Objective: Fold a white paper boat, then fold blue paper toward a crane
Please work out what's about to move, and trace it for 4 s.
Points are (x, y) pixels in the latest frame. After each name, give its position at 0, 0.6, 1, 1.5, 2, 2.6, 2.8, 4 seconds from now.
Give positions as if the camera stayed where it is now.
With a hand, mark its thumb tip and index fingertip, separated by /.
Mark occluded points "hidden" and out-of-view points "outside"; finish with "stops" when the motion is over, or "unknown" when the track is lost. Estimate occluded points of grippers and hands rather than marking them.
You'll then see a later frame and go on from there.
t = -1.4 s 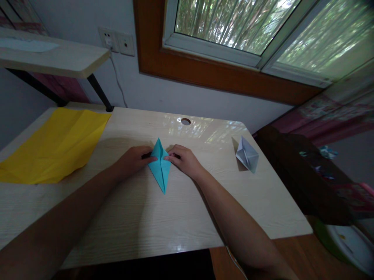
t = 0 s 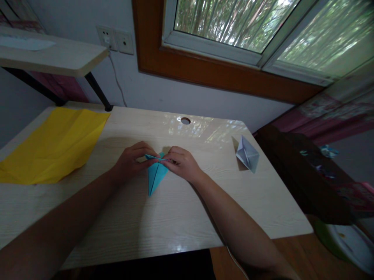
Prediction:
blue origami paper: (157, 171) (155, 173) (155, 166) (153, 166) (153, 166) (163, 155) (163, 154) (161, 161)
left hand: (157, 161)/(159, 157) (155, 155)/(154, 155) (149, 145)/(146, 150) (147, 145)/(145, 137) (145, 146)/(145, 136) (157, 163)/(164, 154) (157, 163)/(164, 152) (154, 159)/(160, 148)
right hand: (162, 162)/(164, 164) (160, 166)/(166, 168) (162, 160)/(166, 157) (160, 169)/(159, 162) (161, 168)/(159, 154) (168, 155)/(167, 150) (165, 159)/(163, 149) (168, 159)/(161, 151)

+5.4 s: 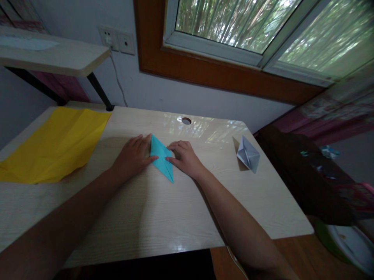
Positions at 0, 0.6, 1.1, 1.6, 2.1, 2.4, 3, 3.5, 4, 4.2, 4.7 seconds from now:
blue origami paper: (161, 157) (159, 159) (158, 160) (160, 165) (161, 174) (160, 182) (161, 185) (162, 181) (167, 160) (167, 156) (160, 152)
left hand: (157, 157)/(152, 136) (156, 154)/(153, 133) (154, 150)/(154, 148) (157, 154)/(154, 157) (161, 159)/(158, 160) (159, 156)/(155, 158) (161, 158)/(157, 160) (153, 146)/(156, 150) (155, 147)/(156, 144) (160, 158)/(160, 147) (156, 149)/(155, 142)
right hand: (167, 159)/(167, 151) (167, 155)/(168, 156) (165, 156)/(168, 158) (166, 157)/(166, 158) (159, 166)/(164, 169) (155, 174)/(166, 175) (156, 175)/(165, 175) (155, 172)/(168, 173) (171, 149)/(168, 150) (172, 149)/(170, 149) (168, 151)/(170, 140)

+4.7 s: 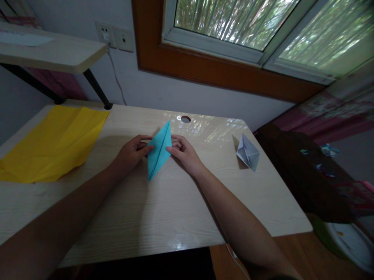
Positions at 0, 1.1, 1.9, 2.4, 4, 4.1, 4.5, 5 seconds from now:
blue origami paper: (159, 150) (156, 156) (151, 146) (153, 149) (148, 140) stops
left hand: (155, 148)/(154, 140) (160, 156)/(157, 157) (155, 146)/(154, 146) (154, 150)/(149, 153) (140, 135)/(135, 144) (138, 133)/(135, 143) (130, 128)/(132, 128) (124, 126)/(129, 127)
right hand: (167, 149)/(169, 138) (164, 155)/(165, 149) (162, 155)/(163, 159) (169, 148)/(168, 150) (166, 149)/(168, 157) stops

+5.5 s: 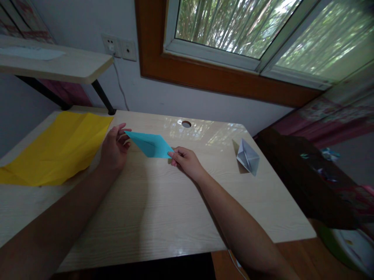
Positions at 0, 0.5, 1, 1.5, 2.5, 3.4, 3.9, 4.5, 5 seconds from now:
blue origami paper: (151, 145) (154, 142) (155, 141) (155, 143) (161, 145) (152, 147) (157, 151) (159, 151) (160, 150)
left hand: (118, 126)/(125, 125) (157, 152)/(153, 156) (151, 145)/(152, 153) (138, 137)/(140, 139) (149, 144)/(156, 151) (150, 147)/(141, 144) (156, 153)/(148, 147) (155, 150)/(152, 146) (156, 155)/(152, 138)
right hand: (169, 153)/(172, 161) (171, 151)/(172, 159) (169, 152)/(172, 159) (169, 154)/(172, 162) (175, 152)/(169, 148) (164, 169)/(154, 169) (169, 158)/(163, 149) (167, 159)/(166, 151) (168, 159)/(169, 155)

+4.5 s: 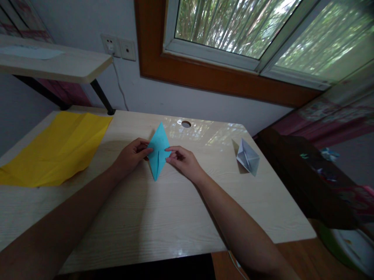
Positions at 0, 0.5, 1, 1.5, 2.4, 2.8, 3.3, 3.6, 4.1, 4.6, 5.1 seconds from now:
blue origami paper: (158, 151) (160, 150) (162, 148) (158, 158) (157, 162) (157, 161) (158, 158) (160, 157) (164, 151) (158, 160) (159, 164)
left hand: (154, 150)/(151, 146) (155, 155)/(152, 138) (156, 162)/(152, 134) (158, 160)/(149, 133) (159, 162)/(153, 135) (159, 160)/(152, 135) (157, 155)/(152, 135) (156, 152)/(150, 135) (151, 147)/(147, 134) (153, 153)/(153, 137) (156, 157)/(160, 148)
right hand: (167, 159)/(166, 151) (167, 159)/(168, 155) (169, 155)/(172, 153) (167, 160)/(170, 152) (165, 164)/(168, 159) (165, 162)/(168, 158) (167, 159)/(170, 155) (169, 156)/(172, 155) (173, 151)/(176, 150) (172, 153)/(176, 158) (168, 160)/(167, 160)

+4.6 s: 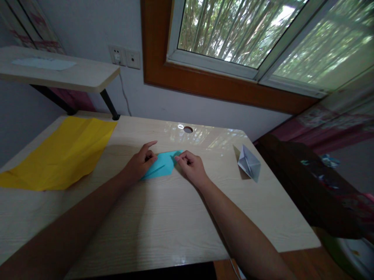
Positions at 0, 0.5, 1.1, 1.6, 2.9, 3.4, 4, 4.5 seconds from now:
left hand: (157, 158)/(157, 143) (159, 162)/(163, 153) (162, 168)/(162, 162) (161, 169)/(161, 164) (159, 168)/(159, 167) (160, 169)/(160, 168) (159, 169)/(160, 169) (162, 170)/(161, 160)
right hand: (176, 158)/(179, 163) (171, 165)/(170, 165) (177, 161)/(175, 162) (174, 163)/(174, 163) (172, 166)/(167, 163) (172, 166)/(167, 161) (170, 165)/(166, 161) (170, 163)/(168, 161)

